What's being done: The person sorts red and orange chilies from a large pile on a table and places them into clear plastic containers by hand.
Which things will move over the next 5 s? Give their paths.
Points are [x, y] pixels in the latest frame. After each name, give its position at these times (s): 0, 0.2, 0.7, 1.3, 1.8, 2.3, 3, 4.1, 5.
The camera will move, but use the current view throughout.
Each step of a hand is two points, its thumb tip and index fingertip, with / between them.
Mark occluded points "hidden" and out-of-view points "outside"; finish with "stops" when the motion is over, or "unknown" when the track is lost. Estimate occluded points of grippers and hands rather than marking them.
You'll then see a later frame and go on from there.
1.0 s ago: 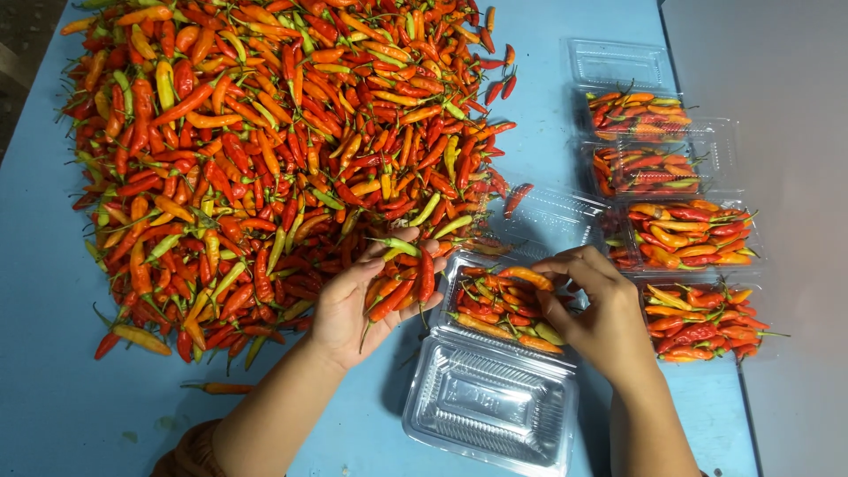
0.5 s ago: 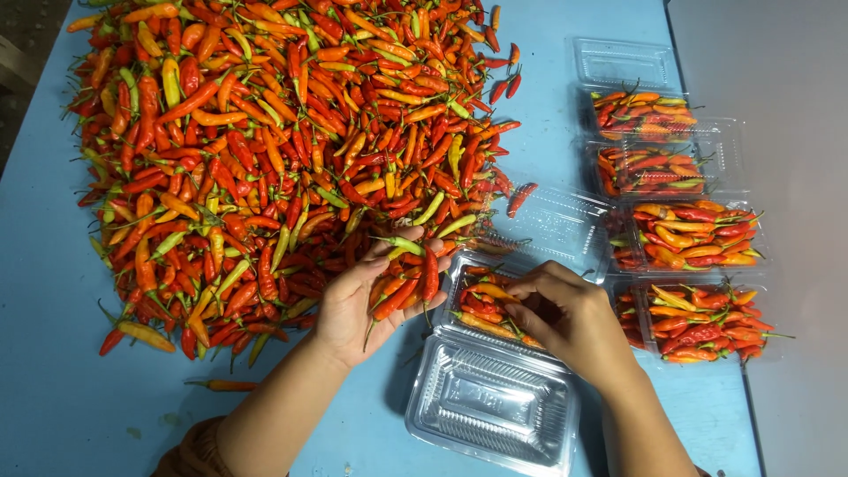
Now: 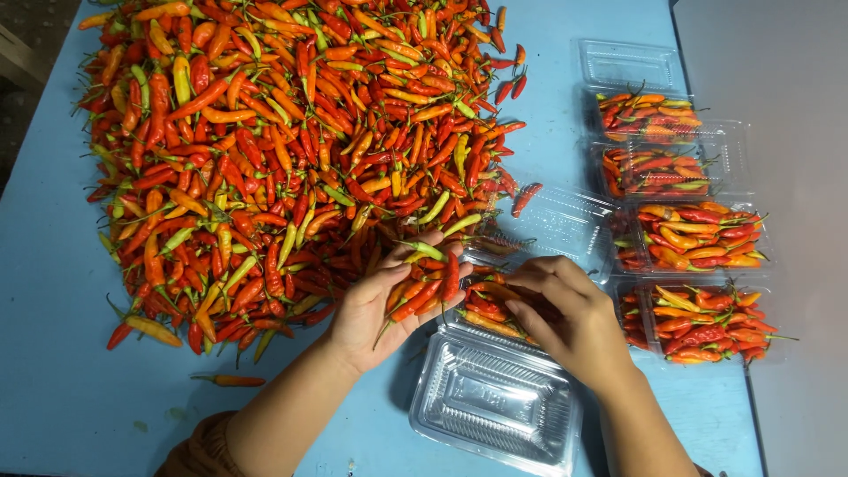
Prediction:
handful of chilies: [420, 284] [428, 291] [438, 304] [424, 287] [423, 287] [422, 286] [421, 286] [440, 318] [422, 294]
red chili: [450, 276] [459, 284] [486, 288] [504, 273] [502, 271] [506, 270] [494, 271] stops
small orange chili: hidden hidden hidden hidden hidden hidden hidden [457, 305] [546, 272]
left hand: [408, 266]/[440, 235] [421, 281]/[446, 245] [438, 298]/[456, 257] [414, 279]/[438, 242] [411, 280]/[437, 243] [411, 280]/[437, 242] [410, 280]/[435, 243] [443, 304]/[464, 265] [429, 295]/[435, 251]
right hand: [510, 301]/[506, 282] [487, 351]/[473, 321] [522, 313]/[516, 309] [532, 282]/[524, 282] [521, 283]/[509, 277] [525, 283]/[515, 265] [519, 279]/[513, 275] [471, 346]/[458, 318] [547, 281]/[542, 269]

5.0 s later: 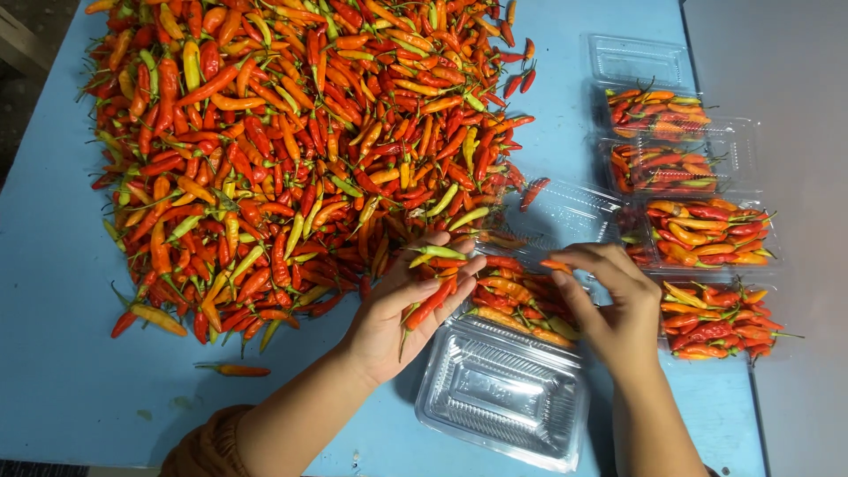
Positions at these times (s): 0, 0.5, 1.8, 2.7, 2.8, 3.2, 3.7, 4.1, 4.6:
handful of chilies: [432, 285] [431, 283] [450, 309] [450, 307] [449, 303] [441, 292] [441, 294] [453, 307] [452, 316]
orange-red chili with green stem: [448, 274] [447, 272] [481, 296] [510, 303] [534, 297] [543, 273] [542, 279] hidden hidden
short red chili: [448, 262] [447, 261] hidden [484, 283] [484, 280] [471, 268] [472, 268] [486, 286] [524, 292]
left hand: [440, 286]/[445, 242] [437, 283]/[444, 238] [456, 300]/[470, 251] [453, 296]/[467, 257] [450, 293]/[465, 253] [435, 281]/[454, 244] [437, 281]/[456, 242] [453, 290]/[471, 262] [460, 295]/[483, 277]
right hand: [558, 274]/[553, 262] [565, 283]/[554, 272] [497, 342]/[477, 315] [550, 312]/[558, 312] [574, 304]/[588, 304] [571, 279]/[580, 274] [569, 291]/[562, 281] [527, 306]/[524, 278] [545, 300]/[542, 293]

